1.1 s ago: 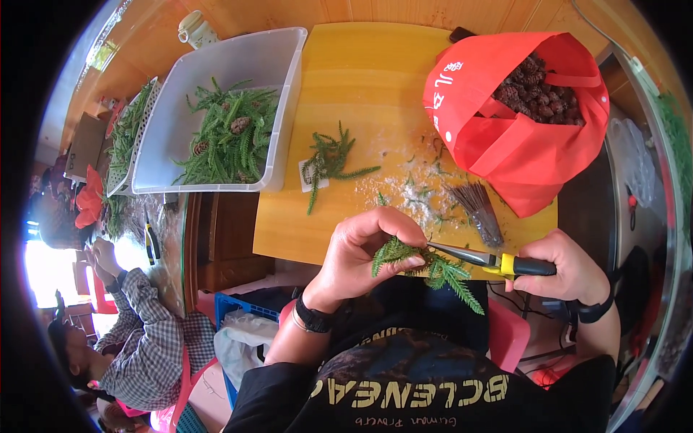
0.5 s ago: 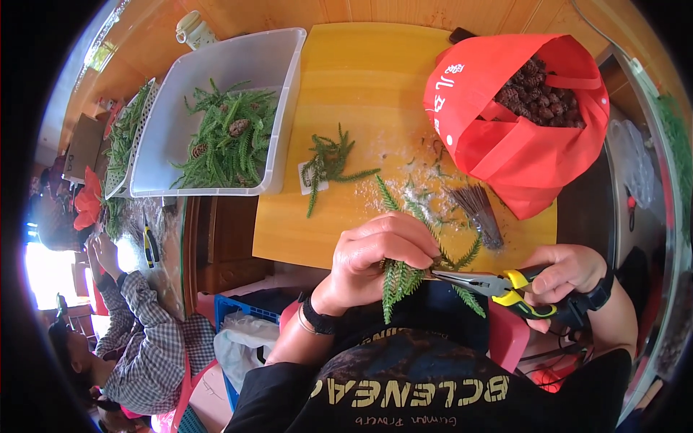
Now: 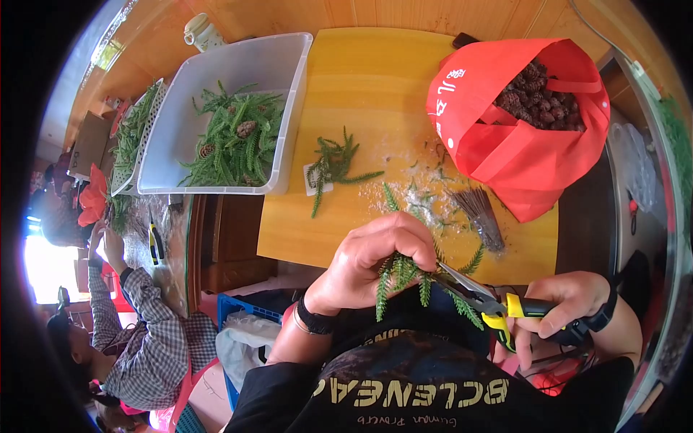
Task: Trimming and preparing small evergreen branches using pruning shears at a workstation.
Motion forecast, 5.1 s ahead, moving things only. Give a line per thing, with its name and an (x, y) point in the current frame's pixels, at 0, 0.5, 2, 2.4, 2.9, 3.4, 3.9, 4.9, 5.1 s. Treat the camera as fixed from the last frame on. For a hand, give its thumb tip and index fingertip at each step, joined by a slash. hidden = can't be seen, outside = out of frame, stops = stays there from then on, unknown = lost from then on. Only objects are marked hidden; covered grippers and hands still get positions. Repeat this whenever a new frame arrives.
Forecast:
yellow and black needle-nose pliers: (498, 310) (505, 334) (457, 310) (478, 312) (491, 295) (490, 270) (499, 265) (507, 258) (496, 259)
evergreen sprig with pine cone: (422, 271) (420, 310) (343, 333) (371, 328) (393, 306) (398, 274) (411, 269) (411, 271) (406, 274)
left hand: (428, 279)/(423, 268) (425, 320)/(423, 299) (342, 343)/(336, 315) (372, 334)/(358, 314) (395, 310)/(379, 297) (400, 274)/(382, 267) (412, 267)/(396, 260) (392, 271)/(390, 240) (393, 277)/(385, 248)
right hand: (539, 336)/(537, 349) (542, 373)/(534, 387) (476, 358)/(498, 339) (497, 351)/(520, 338) (524, 325)/(545, 314) (524, 302)/(546, 291) (530, 295)/(554, 287) (532, 308)/(553, 285) (526, 305)/(548, 284)

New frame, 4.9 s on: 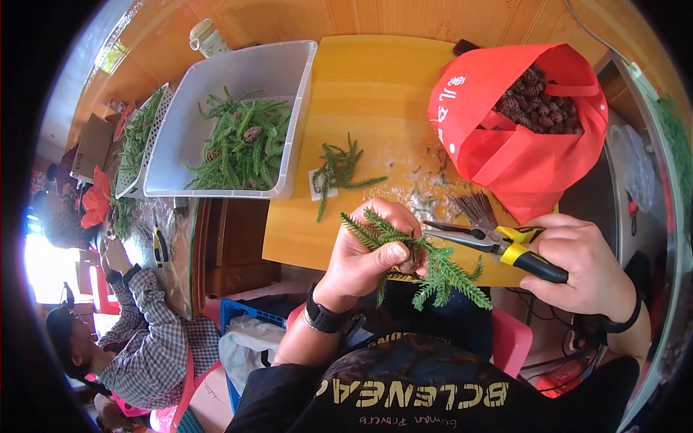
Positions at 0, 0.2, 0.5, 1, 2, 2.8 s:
yellow and black needle-nose pliers: (501, 244) (492, 244) (485, 252) (486, 261) (490, 251) (493, 258)
evergreen sprig with pine cone: (419, 252) (414, 254) (403, 260) (399, 274) (407, 264) (411, 271)
left hand: (403, 252)/(400, 227) (404, 257)/(396, 233) (396, 265)/(386, 243) (389, 273)/(382, 251) (401, 269)/(384, 246) (405, 285)/(395, 253)
right hand: (526, 287)/(543, 266) (520, 284)/(539, 265) (516, 290)/(535, 270) (513, 291)/(529, 270) (519, 281)/(534, 261) (523, 286)/(548, 268)

